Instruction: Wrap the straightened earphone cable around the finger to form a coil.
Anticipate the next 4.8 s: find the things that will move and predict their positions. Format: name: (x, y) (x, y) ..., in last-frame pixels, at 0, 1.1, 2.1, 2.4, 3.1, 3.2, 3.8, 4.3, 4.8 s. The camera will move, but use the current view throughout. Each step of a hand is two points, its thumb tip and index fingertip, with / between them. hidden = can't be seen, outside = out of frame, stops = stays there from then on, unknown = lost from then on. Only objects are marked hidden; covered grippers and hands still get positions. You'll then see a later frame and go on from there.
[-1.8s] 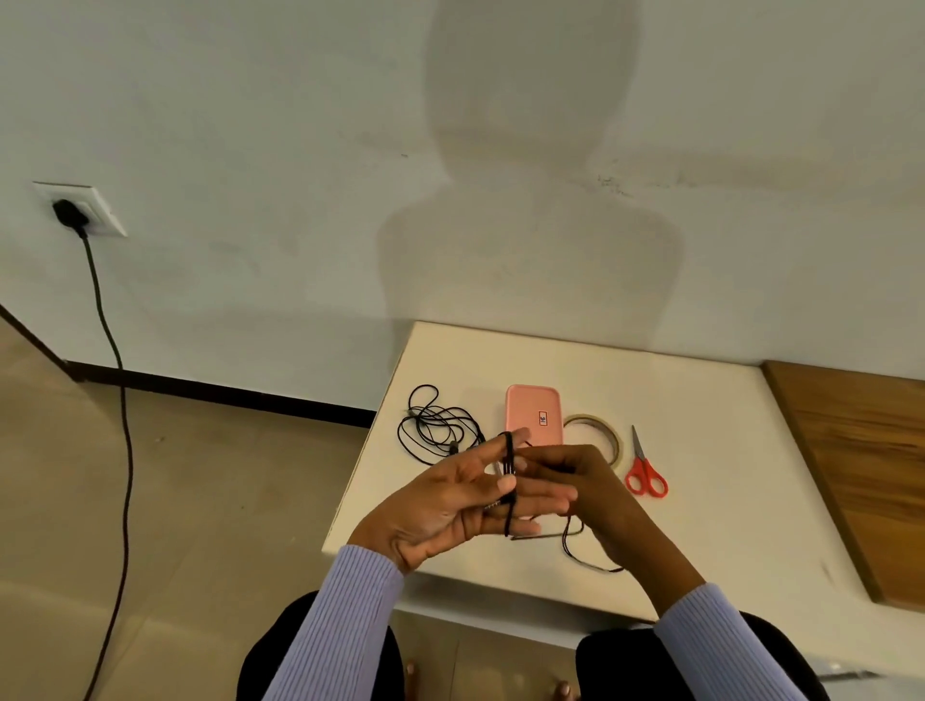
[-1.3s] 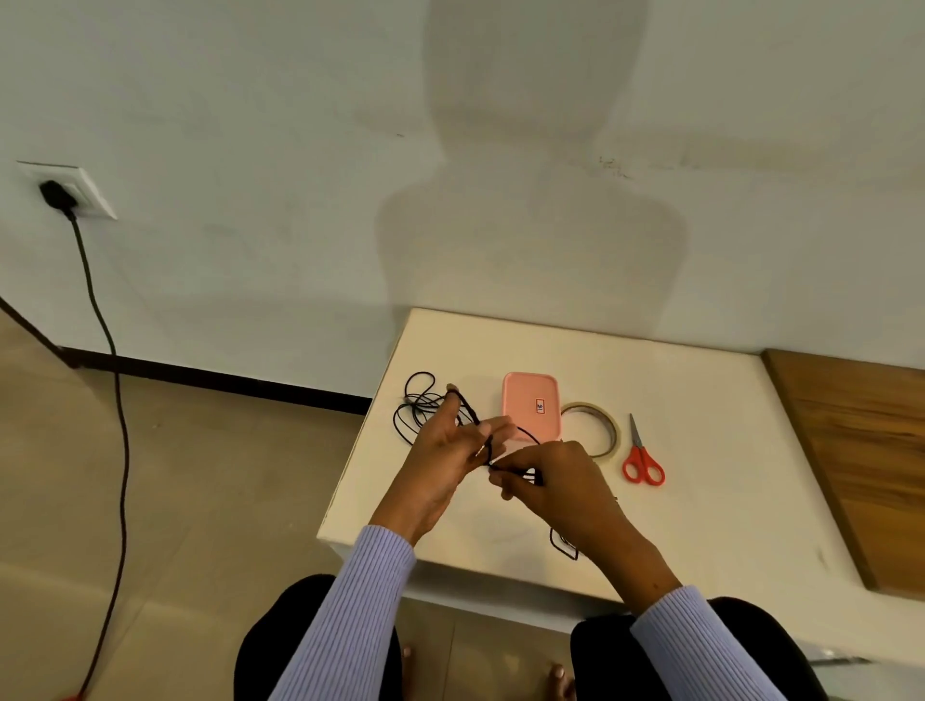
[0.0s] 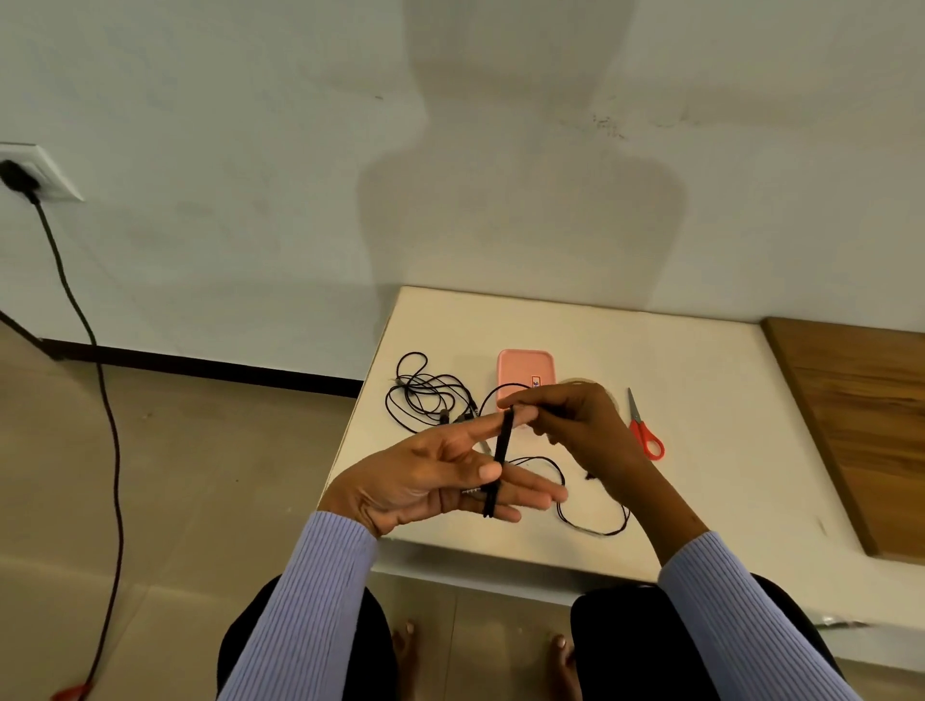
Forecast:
black wired earphones: (499, 460) (483, 433) (498, 445) (484, 407) (492, 448) (497, 453) (503, 458) (483, 397) (465, 407)
left hand: (505, 469)/(547, 414) (497, 443)/(492, 397) (507, 450)/(539, 403) (494, 400)/(507, 375) (504, 461)/(516, 415) (509, 469)/(534, 424) (510, 470)/(555, 419) (487, 389)/(500, 363) (482, 428)/(465, 383)
right hand: (522, 409)/(505, 402) (499, 450)/(491, 443) (516, 405)/(501, 402) (501, 430)/(487, 441) (506, 429)/(506, 410) (506, 429)/(505, 406) (527, 399)/(522, 392) (498, 418)/(483, 439) (492, 431)/(486, 425)

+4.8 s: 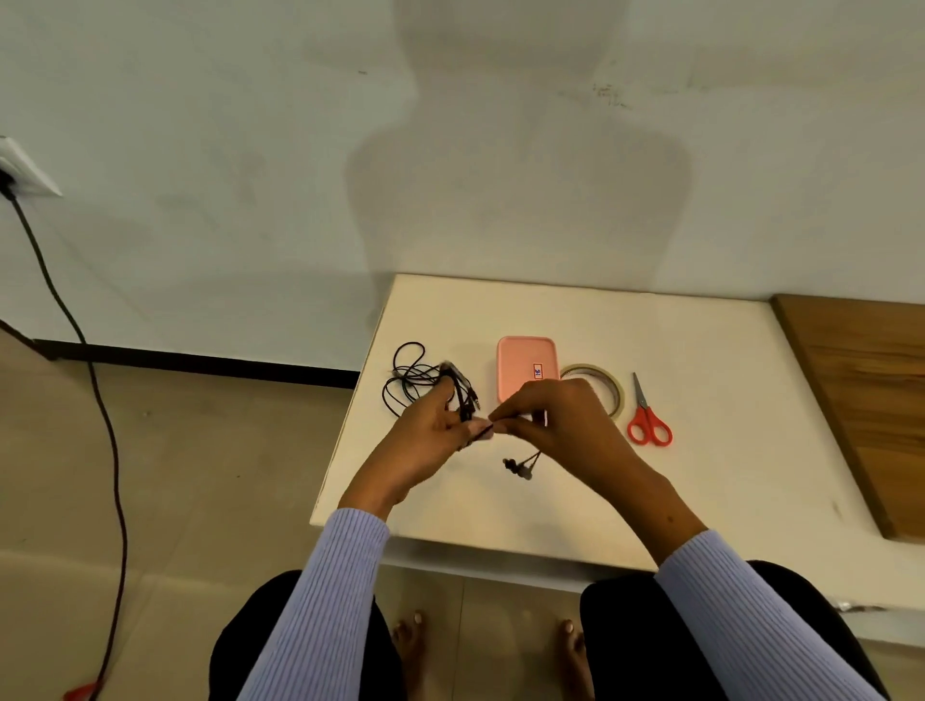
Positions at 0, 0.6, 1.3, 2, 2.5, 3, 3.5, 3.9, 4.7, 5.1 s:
black wired earphones: (464, 399) (508, 446) (483, 397) (479, 393) (481, 406) (483, 401) (489, 394) (487, 392) (479, 409) (486, 427)
left hand: (482, 420)/(463, 374) (517, 458)/(559, 412) (489, 399)/(505, 359) (479, 410)/(493, 400) (486, 419)/(504, 408) (484, 400)/(506, 397) (492, 395)/(513, 395) (490, 390)/(512, 388) (482, 398)/(502, 403) (501, 419)/(512, 434)
right hand: (493, 424)/(486, 417) (521, 379)/(518, 377) (495, 403)/(493, 398) (504, 388)/(502, 366) (477, 417)/(467, 406) (491, 414)/(472, 400) (500, 408)/(490, 386) (492, 407)/(486, 388) (505, 392)/(510, 371) (514, 392)/(498, 385)

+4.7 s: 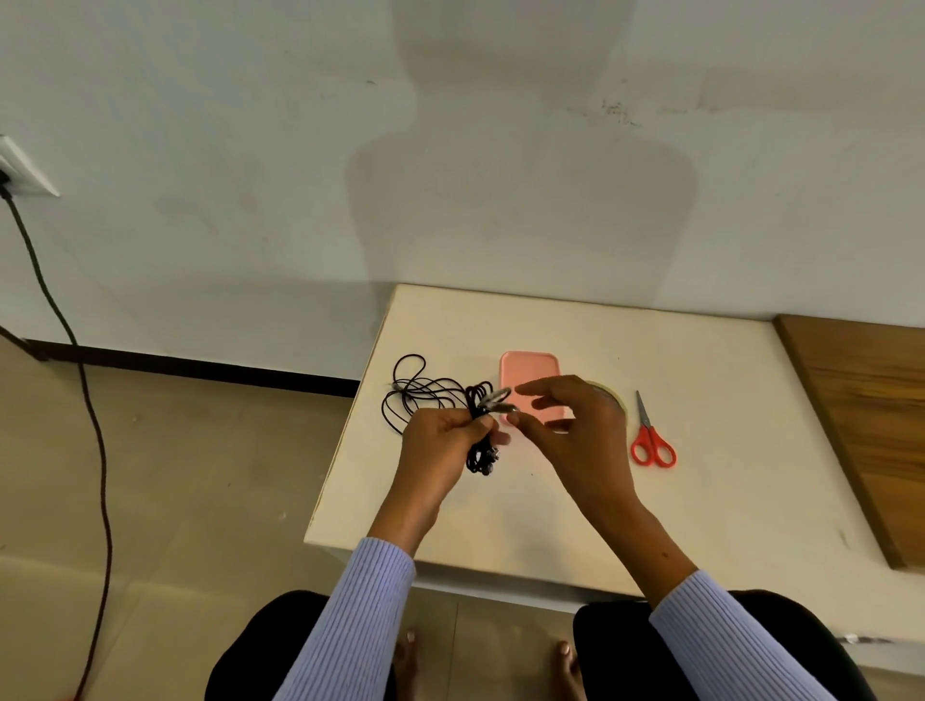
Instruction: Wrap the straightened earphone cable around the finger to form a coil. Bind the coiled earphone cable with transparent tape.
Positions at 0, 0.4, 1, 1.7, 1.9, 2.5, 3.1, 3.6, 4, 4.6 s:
black wired earphones: (483, 428) (489, 447) (495, 433) (476, 405) (483, 407) (524, 420) (535, 418) (541, 412) (528, 405) (532, 406)
roll of transparent tape: (596, 409) (596, 409) (596, 409) (596, 409) (596, 409) (596, 409) (594, 442) (596, 425) (584, 406) (568, 417)
left hand: (486, 416)/(506, 422) (505, 438)/(516, 455) (504, 424)/(519, 430) (487, 400)/(499, 398) (492, 396)/(507, 394) (538, 417)/(541, 407) (547, 411)/(556, 409) (546, 407)/(559, 410) (536, 396)/(556, 401) (538, 400)/(556, 407)
right hand: (510, 411)/(515, 389) (519, 411)/(502, 404) (525, 390)/(524, 381) (493, 418)/(485, 401) (497, 417)/(492, 405) (586, 441)/(582, 442) (586, 468)/(578, 455) (574, 451)/(572, 432) (546, 440)/(543, 425) (579, 394)/(572, 433)

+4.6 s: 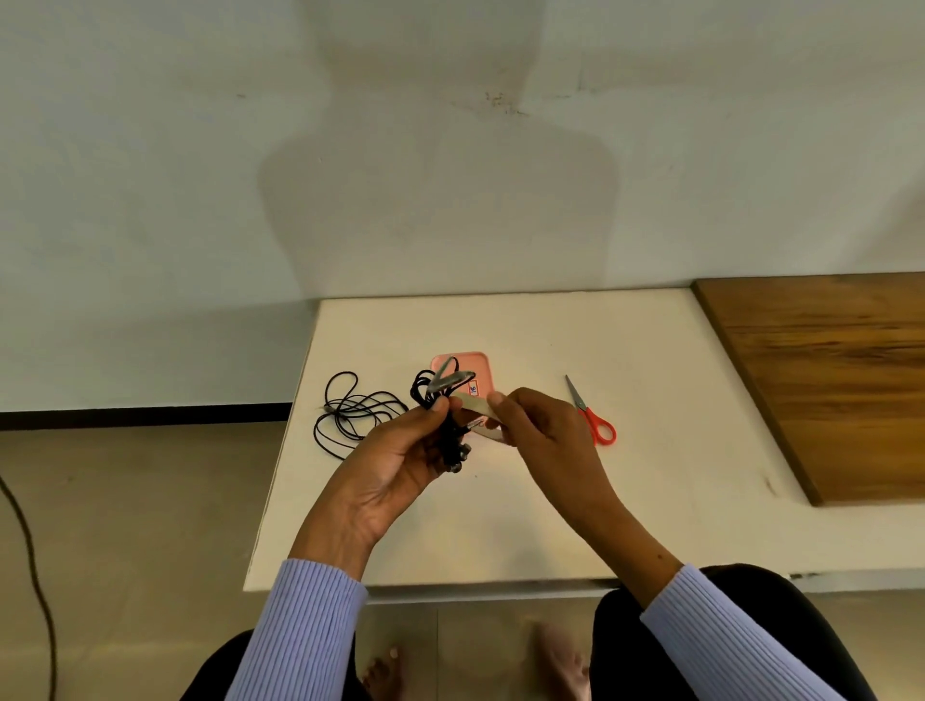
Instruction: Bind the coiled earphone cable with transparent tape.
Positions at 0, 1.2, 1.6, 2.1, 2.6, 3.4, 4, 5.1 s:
black wired earphones: (447, 415) (412, 403) (399, 400) (405, 404) (419, 414) (407, 412) (417, 417) (417, 415)
roll of transparent tape: (488, 418) (467, 408) (458, 409) (456, 416) (457, 429) (450, 430) (458, 437) (469, 437)
left hand: (452, 407)/(470, 412) (423, 395)/(443, 394) (411, 389)/(424, 391) (412, 395)/(428, 396) (433, 402)/(450, 403) (421, 396)/(432, 397) (434, 401)/(444, 403) (431, 402)/(440, 402)
right hand: (494, 394)/(493, 434) (473, 437)/(485, 461) (469, 441)/(448, 448) (470, 431)/(447, 446) (462, 438)/(433, 439) (468, 440)/(428, 428) (466, 440)/(438, 436) (482, 418)/(450, 433)

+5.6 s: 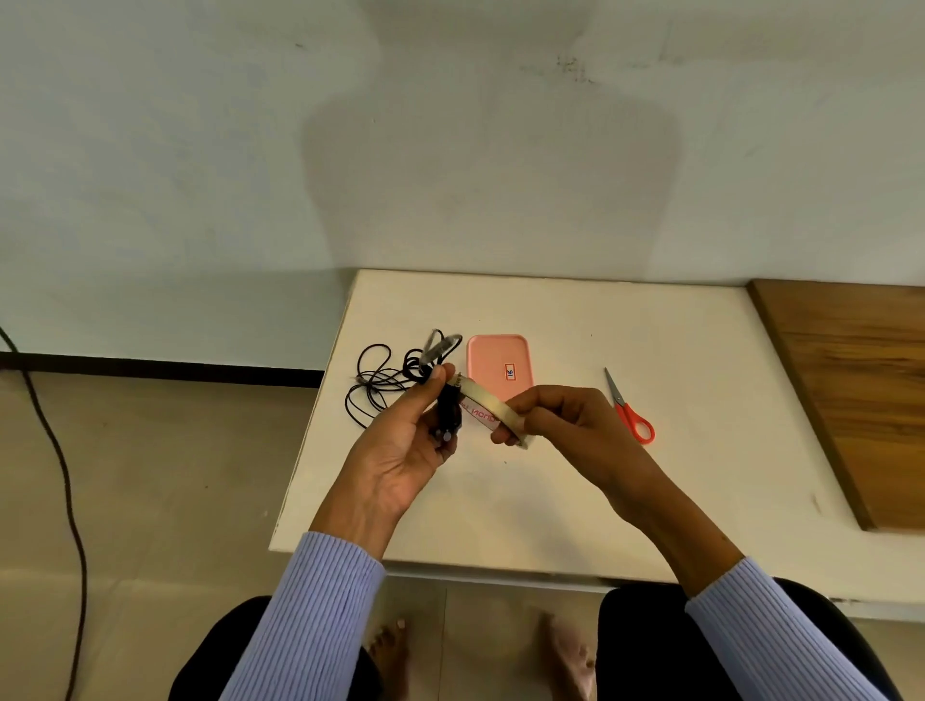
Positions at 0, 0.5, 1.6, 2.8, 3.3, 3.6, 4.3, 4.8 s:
black wired earphones: (441, 390) (468, 394) (471, 402) (447, 392) (461, 390) (453, 385) (465, 380) (463, 384)
roll of transparent tape: (491, 411) (512, 419) (513, 426) (496, 414) (505, 408) (505, 401) (509, 408) (511, 415)
left hand: (448, 371)/(461, 377) (484, 381)/(493, 379) (486, 387)/(495, 385) (453, 372)/(467, 377) (477, 377)/(489, 373) (472, 366)/(481, 371) (485, 369)/(497, 370) (481, 371)/(493, 369)
right hand: (520, 414)/(491, 416) (525, 406)/(496, 410) (521, 411)/(498, 443) (518, 413)/(483, 415) (517, 412)/(487, 402) (525, 406)/(496, 416) (523, 411)/(487, 405) (522, 397)/(487, 408)

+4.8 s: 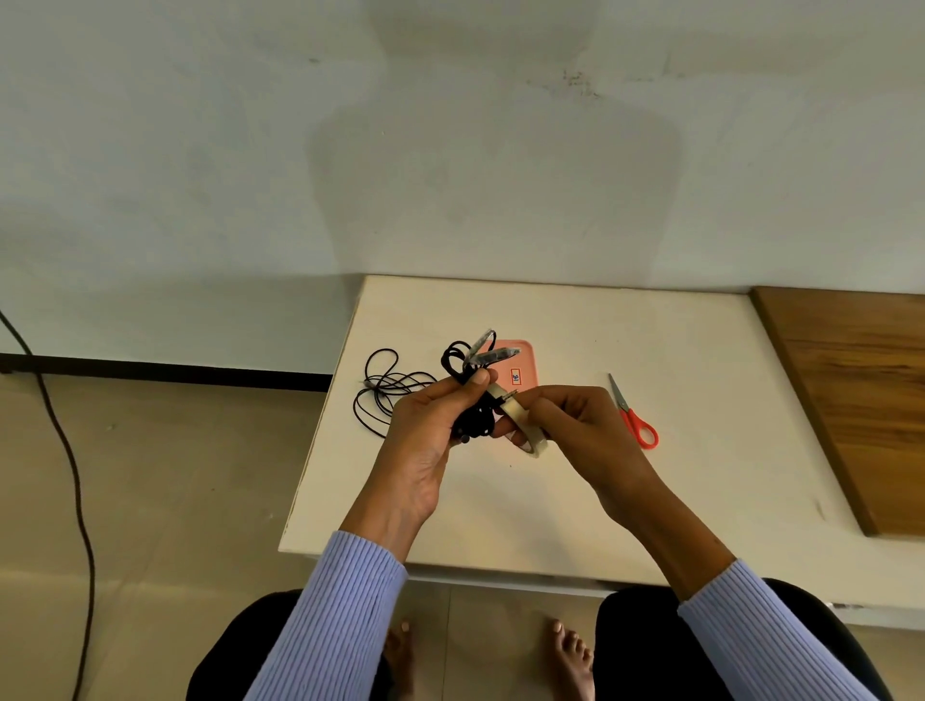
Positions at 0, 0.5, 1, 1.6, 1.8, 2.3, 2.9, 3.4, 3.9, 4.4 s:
black wired earphones: (471, 389) (458, 391) (455, 392) (481, 399) (470, 391) (459, 389) (454, 388) (449, 391) (457, 391) (448, 391)
roll of transparent tape: (517, 419) (507, 423) (503, 425) (522, 421) (516, 417) (505, 415) (503, 415) (497, 417) (506, 414) (497, 415)
left hand: (489, 376)/(500, 374) (475, 373)/(482, 374) (468, 375)/(475, 377) (498, 391)/(506, 388) (487, 381)/(496, 378) (469, 373)/(478, 374) (462, 373)/(471, 375) (456, 375)/(465, 378) (465, 377)/(472, 386) (456, 373)/(463, 379)
right hand: (528, 402)/(494, 413) (524, 418)/(481, 410) (505, 420)/(479, 416) (533, 408)/(509, 425) (529, 413)/(499, 415) (528, 415)/(491, 417) (529, 413)/(485, 411) (526, 421)/(481, 411) (521, 405)/(509, 434) (508, 415)/(485, 419)

